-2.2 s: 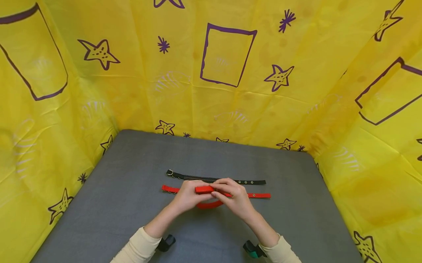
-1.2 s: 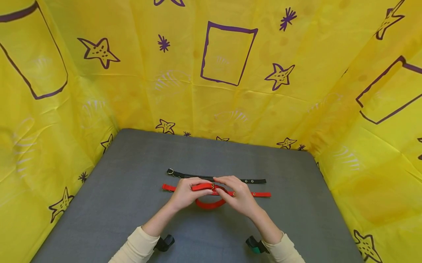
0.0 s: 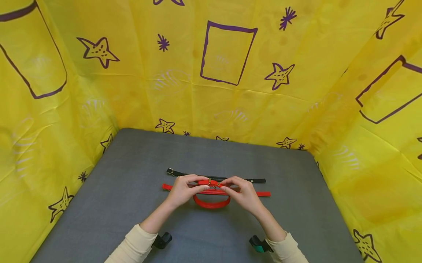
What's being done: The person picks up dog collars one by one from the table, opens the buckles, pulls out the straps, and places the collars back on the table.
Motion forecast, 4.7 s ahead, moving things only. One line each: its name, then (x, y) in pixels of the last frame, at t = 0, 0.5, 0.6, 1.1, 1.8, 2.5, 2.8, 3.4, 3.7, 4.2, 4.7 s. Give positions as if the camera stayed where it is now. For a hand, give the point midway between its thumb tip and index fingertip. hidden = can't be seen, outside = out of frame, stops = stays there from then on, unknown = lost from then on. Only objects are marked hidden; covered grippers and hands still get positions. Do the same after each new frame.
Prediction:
left hand: (206, 186) (206, 187) (206, 187) (209, 191) (208, 189) (200, 186) (196, 185) (185, 185) (179, 188) (169, 195) (161, 203)
right hand: (219, 189) (219, 190) (218, 190) (212, 189) (217, 190) (226, 190) (229, 190) (242, 191) (248, 196) (255, 204) (255, 210)

